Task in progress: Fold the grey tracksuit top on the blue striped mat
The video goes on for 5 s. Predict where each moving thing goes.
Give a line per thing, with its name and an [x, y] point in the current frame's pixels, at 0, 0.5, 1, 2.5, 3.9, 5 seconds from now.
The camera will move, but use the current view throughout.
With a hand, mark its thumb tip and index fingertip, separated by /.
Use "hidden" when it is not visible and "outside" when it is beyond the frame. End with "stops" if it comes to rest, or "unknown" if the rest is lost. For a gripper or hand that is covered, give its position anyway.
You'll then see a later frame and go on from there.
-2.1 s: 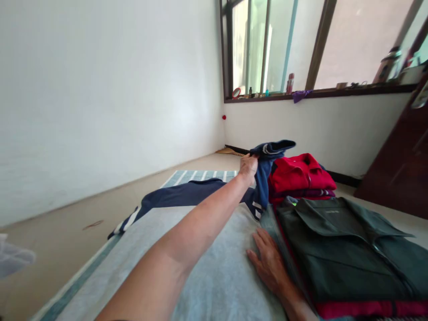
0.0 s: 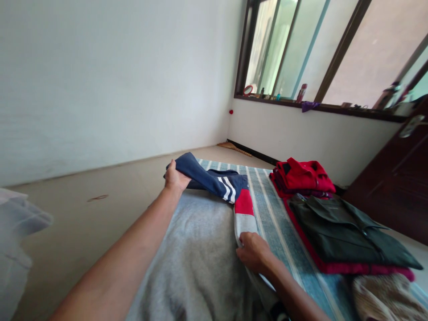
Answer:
grey and navy tracksuit top: [201, 239] [200, 241] [201, 245] [210, 243] [213, 245] [210, 247]
left hand: [174, 159]/[185, 156] [174, 164]/[183, 163] [190, 192]/[188, 190] unknown
right hand: [244, 251]/[241, 249] [241, 250]/[239, 248] [232, 258]/[233, 255] outside/[274, 305] outside/[295, 298] outside/[276, 313]

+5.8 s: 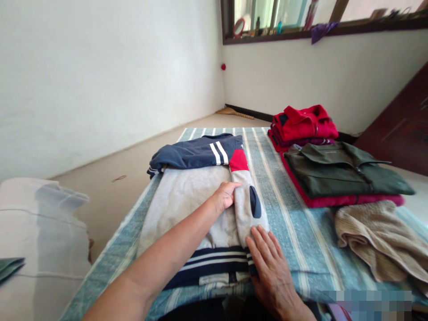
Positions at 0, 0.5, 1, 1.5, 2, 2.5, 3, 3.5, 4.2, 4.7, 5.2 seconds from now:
right hand: [259, 270]/[246, 239] [251, 262]/[245, 239] [256, 256]/[244, 238] [252, 268]/[245, 240] [250, 260]/[241, 240] [243, 263]/[241, 241] [251, 253]/[241, 240] [252, 251]/[242, 240] [248, 259]/[241, 241] [242, 261]/[240, 239] [247, 262]/[243, 239]

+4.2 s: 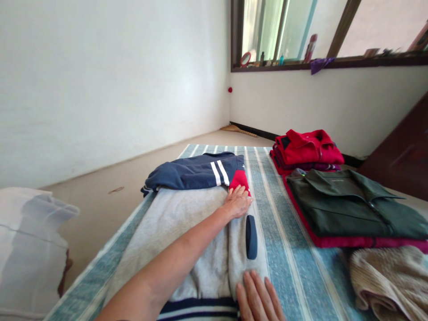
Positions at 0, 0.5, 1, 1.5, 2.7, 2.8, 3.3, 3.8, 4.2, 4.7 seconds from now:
grey and navy tracksuit top: [197, 218] [197, 219] [198, 224] [198, 228] [196, 210] [197, 209] [197, 202] stops
left hand: [251, 202]/[252, 195] [248, 205]/[253, 201] [253, 216]/[255, 209] [255, 222]/[253, 210] [248, 225]/[250, 212] [243, 219]/[246, 219] [238, 175]/[241, 175] [239, 169]/[242, 168] [242, 167]/[242, 164] [242, 167]/[241, 164]
right hand: outside/[237, 290] outside/[236, 286] outside/[240, 287] [253, 293]/[252, 261] [229, 192]/[229, 187] [230, 192]/[229, 188] [231, 193]/[227, 184] [230, 194]/[227, 187] stops

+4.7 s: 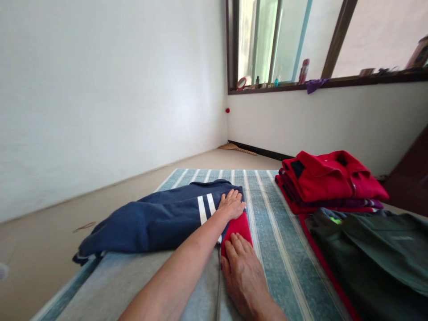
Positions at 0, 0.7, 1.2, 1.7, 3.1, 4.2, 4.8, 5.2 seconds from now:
grey and navy tracksuit top: [171, 267] [176, 276] outside outside outside stops
left hand: [245, 202]/[242, 196] [248, 205]/[243, 197] [242, 239]/[243, 222] outside outside unknown
right hand: [227, 257]/[223, 242] [227, 256]/[224, 243] [229, 257]/[226, 246] [230, 256]/[228, 252] [222, 283]/[237, 263] outside outside outside

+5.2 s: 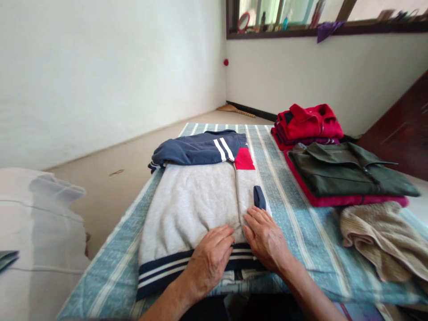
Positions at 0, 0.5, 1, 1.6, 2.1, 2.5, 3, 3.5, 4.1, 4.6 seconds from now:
left hand: [231, 246]/[239, 243] [232, 201]/[234, 192] [231, 201]/[231, 190] [230, 191]/[231, 183] [231, 186]/[230, 179] [226, 186]/[229, 178] [226, 187]/[228, 178] [226, 187]/[229, 179] [226, 186]/[225, 177] [226, 186]/[224, 178]

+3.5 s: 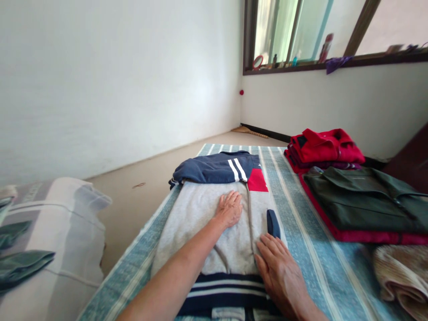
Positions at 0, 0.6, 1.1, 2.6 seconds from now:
grey and navy tracksuit top: [214, 214] [214, 214] [214, 214] [222, 220]
right hand: [260, 254]/[254, 244] [260, 254]/[254, 244] [261, 255]/[255, 243] [258, 278]/[252, 281]

